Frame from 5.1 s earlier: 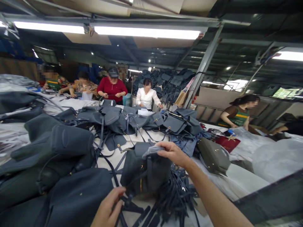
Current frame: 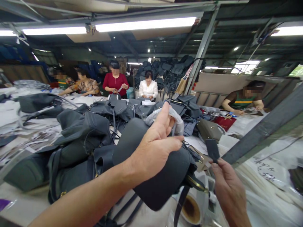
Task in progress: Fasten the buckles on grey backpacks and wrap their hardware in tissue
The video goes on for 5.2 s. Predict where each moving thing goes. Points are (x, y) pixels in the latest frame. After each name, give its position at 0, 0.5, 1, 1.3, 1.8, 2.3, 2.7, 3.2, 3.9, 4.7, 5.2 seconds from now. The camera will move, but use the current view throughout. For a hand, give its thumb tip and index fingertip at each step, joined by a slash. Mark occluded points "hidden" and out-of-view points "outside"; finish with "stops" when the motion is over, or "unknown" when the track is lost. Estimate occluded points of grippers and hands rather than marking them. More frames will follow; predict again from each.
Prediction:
grey backpack with wrapped handle: (154, 163) (152, 189) (151, 192) (153, 194) (161, 197) (156, 196) (156, 199) (158, 199) (162, 202) (159, 201) (158, 201)
grey leather hang tag with strap: (213, 150) (187, 168) (161, 187) (153, 171) (159, 166) (174, 196) (176, 203) (172, 199) (171, 195) (171, 194) (169, 193)
left hand: (183, 146)/(172, 100) (153, 196)/(151, 158) (150, 208)/(153, 171) (147, 171)/(151, 175) (162, 170)/(165, 170) (167, 190)/(176, 182) (171, 198)/(174, 197) (164, 199)/(171, 202) (173, 196)/(170, 199) (170, 198)/(166, 198) (172, 202)/(171, 199)

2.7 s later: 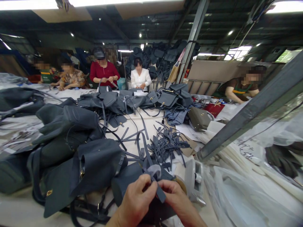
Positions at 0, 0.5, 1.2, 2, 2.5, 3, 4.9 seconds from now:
grey backpack with wrapped handle: (140, 189) (142, 189) (146, 192) (143, 191) (143, 190) (142, 190) (146, 190)
grey leather hang tag with strap: (159, 191) (156, 187) (156, 184) (156, 182) (154, 181) (152, 183) hidden
left hand: (153, 188)/(157, 185) (147, 188)/(155, 190) (156, 185)/(154, 187) (155, 187)/(150, 187) (157, 190)/(156, 187) (157, 186)/(154, 184) (158, 183)/(162, 183)
right hand: (153, 189)/(154, 195) (156, 194)/(158, 186) (158, 193)/(162, 187) (163, 193)/(163, 189) (155, 188)/(161, 186) (154, 188)/(156, 183) unknown

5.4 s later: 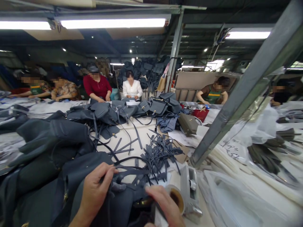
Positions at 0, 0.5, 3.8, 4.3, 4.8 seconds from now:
grey backpack with wrapped handle: (121, 203) (123, 205) (108, 204) stops
grey leather hang tag with strap: hidden (117, 207) (81, 208) (89, 213) (83, 222)
white tissue sheet: (160, 218) hidden (100, 199) (106, 203) (107, 210)
left hand: (114, 167)/(118, 172) (120, 161)/(122, 168) (93, 186)/(87, 195) (95, 191)/(91, 197) (91, 193)/(89, 200)
right hand: outside/(141, 194) (148, 199)/(140, 191) outside/(94, 225) (118, 197)/(135, 188) (119, 203)/(118, 203)

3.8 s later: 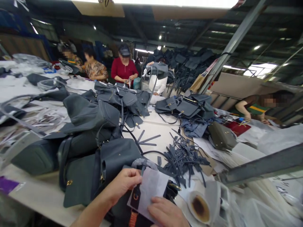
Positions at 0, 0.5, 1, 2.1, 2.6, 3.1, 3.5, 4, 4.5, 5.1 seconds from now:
grey leather hang tag with strap: (136, 195) (142, 202) (140, 210) (140, 193) (139, 193) (140, 189) (137, 191) hidden hidden hidden
white tissue sheet: (151, 192) (152, 196) (155, 204) (146, 192) (145, 191) (145, 188) (136, 187) (140, 190) (143, 191) (142, 193)
left hand: (145, 178)/(138, 183) (146, 183)/(139, 186) (145, 185)/(139, 189) (141, 182)/(141, 165) (141, 187)/(142, 189) (141, 182)/(142, 182) (140, 173)/(138, 182) (140, 176)/(143, 179) (139, 182)/(145, 183) (148, 172)/(143, 178)
right hand: outside/(145, 213) (163, 194)/(174, 189) (165, 201)/(156, 197) (144, 198)/(149, 181) (154, 190)/(148, 182) unknown

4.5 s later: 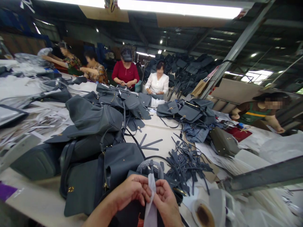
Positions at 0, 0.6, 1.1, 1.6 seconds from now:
white tissue sheet: (151, 202) (150, 204) (146, 206) (147, 207)
left hand: (148, 192)/(153, 193) (157, 182)/(151, 188) (151, 182)/(147, 188) (156, 184)/(148, 184)
right hand: (149, 189)/(153, 188) (149, 215)/(151, 212) (150, 180)/(152, 184) (151, 181)/(155, 172)

